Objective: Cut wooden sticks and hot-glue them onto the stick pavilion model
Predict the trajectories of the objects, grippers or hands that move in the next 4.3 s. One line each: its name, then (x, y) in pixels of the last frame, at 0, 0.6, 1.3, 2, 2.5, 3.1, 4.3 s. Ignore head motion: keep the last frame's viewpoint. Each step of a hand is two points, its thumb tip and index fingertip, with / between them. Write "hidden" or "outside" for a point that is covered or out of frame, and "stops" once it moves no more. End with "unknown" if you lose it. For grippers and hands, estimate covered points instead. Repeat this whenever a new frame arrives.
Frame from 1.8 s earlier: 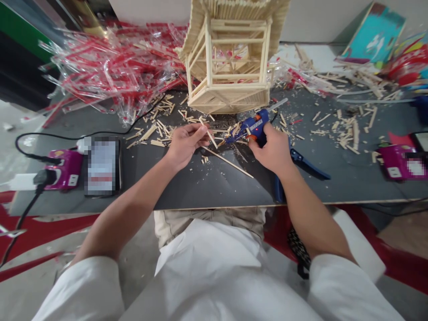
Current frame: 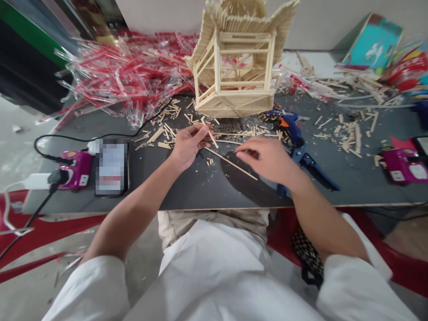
short wooden stick: (211, 136) (211, 137) (211, 136) (212, 138) (218, 147) (221, 151) (220, 155)
tiny wooden peg: hidden (219, 158) (220, 149) (219, 150) (218, 162) (218, 167) (214, 170)
left hand: (211, 125)/(210, 129) (211, 125)/(210, 130) (214, 128)/(211, 132) (215, 129)/(211, 133) (224, 143)/(222, 143) (227, 148)/(227, 147) (227, 151)/(225, 154)
right hand: (239, 153)/(236, 154) (220, 157)/(222, 159) (221, 150)/(224, 149) (220, 151)/(223, 148) (227, 139)/(229, 135) (229, 137)/(229, 139) (220, 137)/(222, 134)

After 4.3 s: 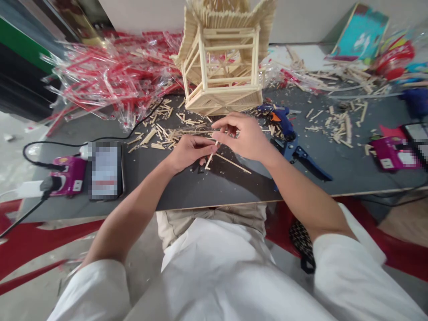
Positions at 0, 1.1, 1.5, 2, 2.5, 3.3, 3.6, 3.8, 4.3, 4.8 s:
right hand: (211, 135)/(214, 132) (249, 130)/(252, 125) (224, 143)/(224, 142) (224, 142)/(225, 143) (223, 145)/(225, 132) (224, 142)/(224, 142) (226, 142)/(225, 142) (226, 142)/(224, 142) (226, 143)/(226, 130) (225, 142)/(216, 134)

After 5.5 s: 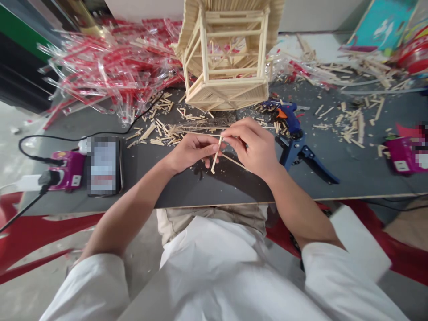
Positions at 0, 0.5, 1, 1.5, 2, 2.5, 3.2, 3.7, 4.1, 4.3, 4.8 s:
short wooden stick: (217, 153) (216, 153) (216, 153) (216, 153) (215, 151) (215, 149) (214, 148) (214, 149) (214, 149) (214, 150) (193, 57)
left hand: (222, 148)/(224, 151) (223, 148)/(224, 149) (223, 148)/(224, 149) (222, 148)/(222, 153) (220, 144)/(223, 146) (219, 144)/(221, 145) (218, 142)/(220, 145) (217, 142)/(220, 145) (219, 142)/(221, 145) (219, 143)/(221, 145) (203, 51)/(197, 48)
right hand: (229, 138)/(223, 137) (229, 137)/(224, 137) (231, 136)/(225, 138) (230, 137)/(225, 139) (235, 133)/(230, 125) (228, 138)/(220, 131) (227, 139)/(219, 130) (229, 140)/(219, 130) (230, 139)/(220, 127) (260, 116)/(257, 106) (283, 121)/(290, 122)

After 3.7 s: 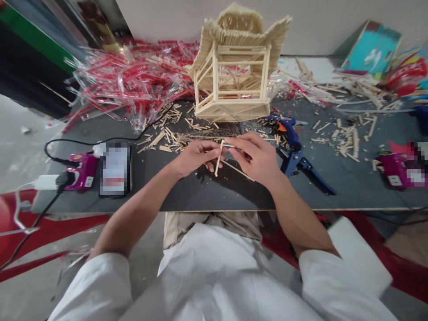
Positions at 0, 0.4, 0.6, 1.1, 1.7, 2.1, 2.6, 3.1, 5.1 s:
blue hot glue gun: (287, 128) (287, 128) (287, 128) (283, 128) outside (293, 21) (294, 18) (279, 34) (348, 23)
short wooden stick: (219, 158) (220, 158) (220, 158) (209, 85) (188, 30) (171, 38) (161, 43) (170, 44) hidden
left hand: (223, 152)/(225, 154) (224, 152)/(225, 154) (225, 153)/(226, 155) (218, 82)/(213, 78) (191, 41)/(192, 30) (182, 39)/(175, 24) (167, 44)/(164, 29) (177, 46)/(173, 29) unknown
right hand: (233, 150)/(225, 141) (235, 150)/(226, 139) (262, 130)/(259, 122) (283, 134)/(290, 134) (340, 61)/(383, 34) (276, 60)/(294, 27) (280, 49)/(294, 20) (272, 62)/(282, 28) (336, 54)/(343, 25)

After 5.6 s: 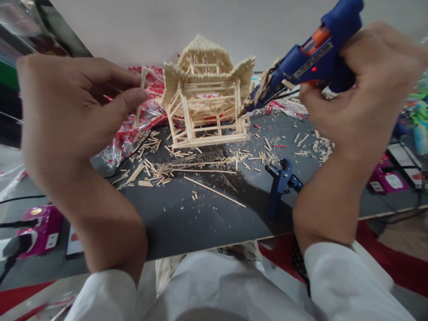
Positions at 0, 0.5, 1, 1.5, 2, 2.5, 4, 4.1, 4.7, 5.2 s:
blue hot glue gun: (312, 61) (314, 61) (326, 58) (285, 115) hidden hidden hidden hidden hidden hidden
short wooden stick: hidden (143, 97) (144, 97) (169, 91) (220, 99) (210, 101) (213, 118) stops
right hand: (305, 87)/(306, 60) (305, 88)/(313, 58) (304, 88)/(315, 64) (284, 124)/(298, 129) (237, 108)/(230, 102) (241, 106)/(241, 108) (233, 118)/(238, 118) (233, 119)/(238, 119) (237, 118)/(236, 118) (238, 117)/(237, 118)

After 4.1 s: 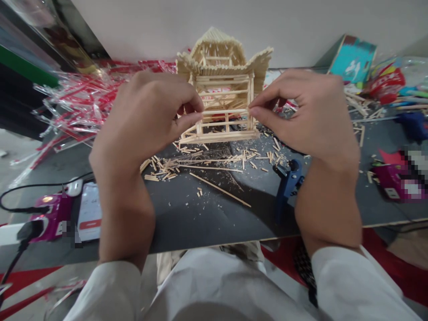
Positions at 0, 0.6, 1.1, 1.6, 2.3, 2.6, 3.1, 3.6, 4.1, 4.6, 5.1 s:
left hand: (203, 116)/(205, 118) (202, 113)/(206, 117) (203, 116)/(208, 116) (202, 118)/(205, 115) (202, 117)/(206, 117) (200, 115)/(208, 114) (202, 116)/(206, 118) (204, 117)/(207, 118) (199, 114)/(200, 123) (197, 116)/(198, 126) (198, 115)/(201, 122)
right hand: (247, 114)/(252, 114) (251, 114)/(250, 113) (252, 112)/(251, 113) (255, 112)/(250, 114) (256, 113)/(250, 116) (256, 114)/(249, 115) (255, 113)/(248, 118) stops

